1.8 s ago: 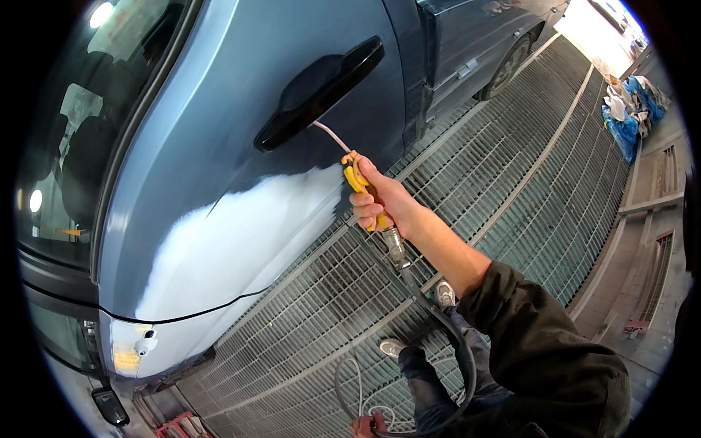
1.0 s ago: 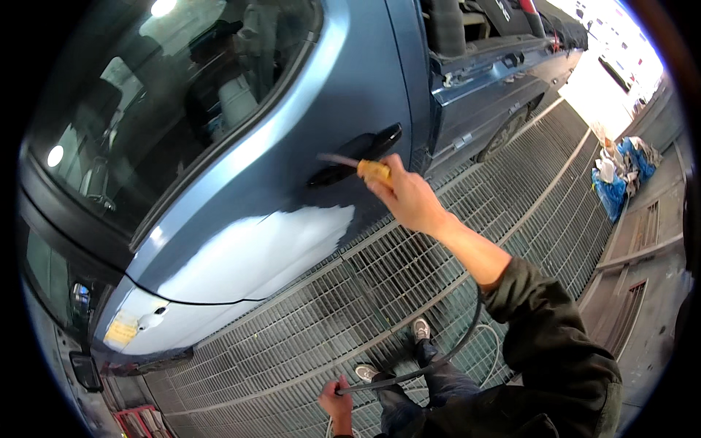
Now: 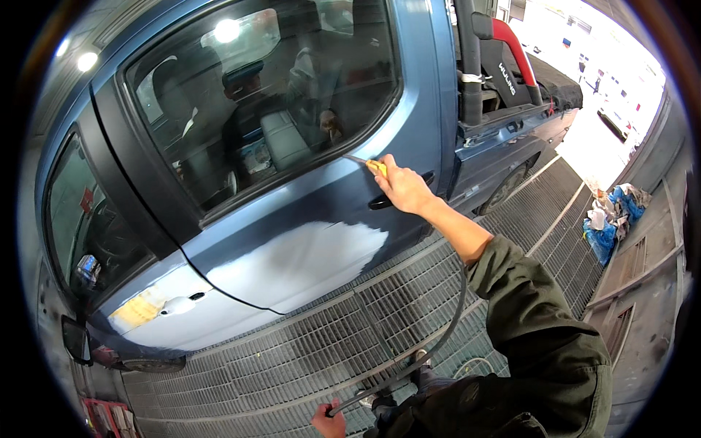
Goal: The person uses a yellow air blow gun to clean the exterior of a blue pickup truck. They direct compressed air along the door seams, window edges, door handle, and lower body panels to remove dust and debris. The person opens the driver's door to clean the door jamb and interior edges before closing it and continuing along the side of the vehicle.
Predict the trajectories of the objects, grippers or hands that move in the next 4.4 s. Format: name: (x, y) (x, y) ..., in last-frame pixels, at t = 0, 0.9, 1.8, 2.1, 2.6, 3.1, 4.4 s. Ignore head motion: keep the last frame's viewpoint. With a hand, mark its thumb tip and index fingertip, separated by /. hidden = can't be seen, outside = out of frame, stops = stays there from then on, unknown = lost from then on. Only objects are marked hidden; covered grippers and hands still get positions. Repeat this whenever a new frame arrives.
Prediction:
yellow air blow gun: (377, 168) (229, 248) (205, 247) (261, 271) (257, 291) (240, 306) (291, 222)
gray air hose: (414, 367) (327, 415) (282, 384) (291, 397) (271, 397) (252, 392) (291, 371)
left hand: (335, 408)/(332, 402) (286, 436)/outside (240, 435)/(245, 437) (232, 417)/(235, 418) (205, 397)/(206, 398) (206, 394)/(210, 396) (235, 371)/(237, 384)
right hand: (380, 177)/(387, 167) (235, 259)/(239, 247) (208, 269)/(214, 249) (253, 289)/(262, 269) (254, 298)/(264, 282) (242, 320)/(245, 302) (287, 233)/(300, 227)

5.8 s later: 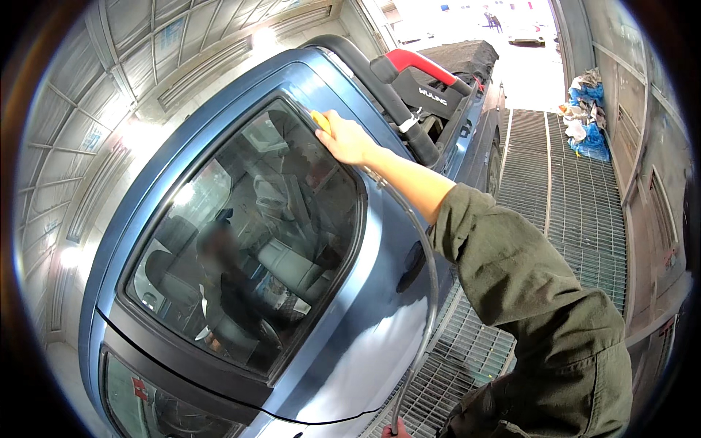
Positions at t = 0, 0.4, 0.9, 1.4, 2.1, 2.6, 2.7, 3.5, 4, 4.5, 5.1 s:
yellow air blow gun: (322, 122) (399, 154) (421, 339) (397, 420) (460, 315) (462, 307) (465, 305) (464, 308) (463, 307) (453, 321) (434, 344)
gray air hose: (427, 328) (458, 357) outside outside (474, 412) (462, 389) (454, 386) (467, 390) (462, 390) (457, 392) (458, 401)
left hand: (399, 422)/(393, 422) (401, 427)/(393, 427) outside outside outside (450, 421)/(445, 427) (449, 418)/(444, 422) (451, 421)/(447, 421) (450, 421)/(446, 422) (448, 423)/(446, 426) (446, 426)/(443, 428)
right hand: (324, 130)/(335, 121) (399, 152)/(399, 153) (427, 338)/(416, 328) (404, 423)/(397, 413) (460, 317)/(462, 310) (462, 312)/(462, 306) (461, 313)/(461, 307) (461, 311)/(462, 312) (458, 313)/(456, 313) (449, 330)/(447, 323) (434, 351)/(431, 344)

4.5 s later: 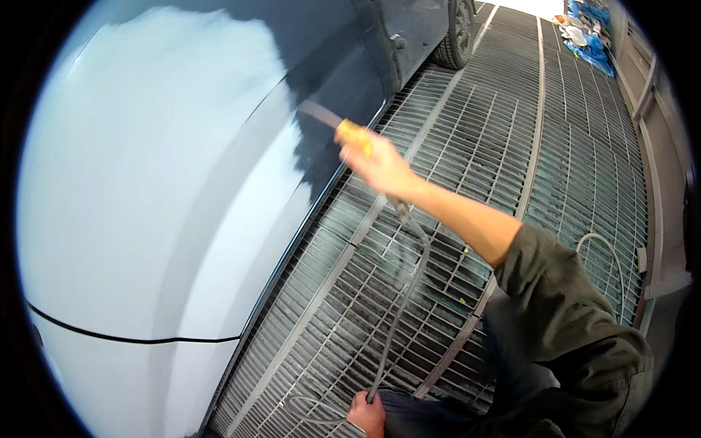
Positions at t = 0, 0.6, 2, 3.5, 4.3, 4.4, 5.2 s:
yellow air blow gun: (354, 136) (291, 182) (271, 266) (277, 342) (354, 230) (358, 224) (369, 197)
gray air hose: (392, 331) (394, 349) (380, 361) (364, 393) (368, 368) (369, 365) (390, 338)
left hand: (375, 393)/(369, 398) (372, 396)/(365, 400) (369, 396)/(363, 401) (364, 409)/(357, 413) (368, 400)/(360, 404) (368, 399)/(361, 403) (381, 375)/(372, 379)
right hand: (342, 158)/(341, 146) (290, 202)/(288, 185) (278, 279)/(266, 256) (289, 345)/(273, 329) (357, 242)/(354, 224) (361, 237)/(358, 218) (368, 210)/(362, 190)

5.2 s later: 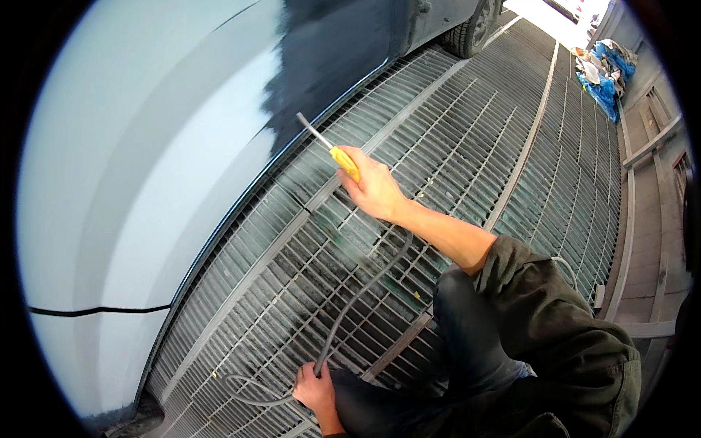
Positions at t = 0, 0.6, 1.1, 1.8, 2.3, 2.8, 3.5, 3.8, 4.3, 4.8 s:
yellow air blow gun: (344, 163) (425, 66) (440, 49) (386, 89) outside outside hidden hidden hidden hidden
gray air hose: (336, 325) (420, 331) (422, 401) outside outside outside outside outside hidden hidden
left hand: (323, 365)/(313, 368) (341, 428)/(321, 418) outside outside outside unknown
right hand: (339, 179)/(338, 153) (407, 73)/(401, 76) (424, 44)/(425, 49) (371, 83)/(387, 105) outside outside unknown

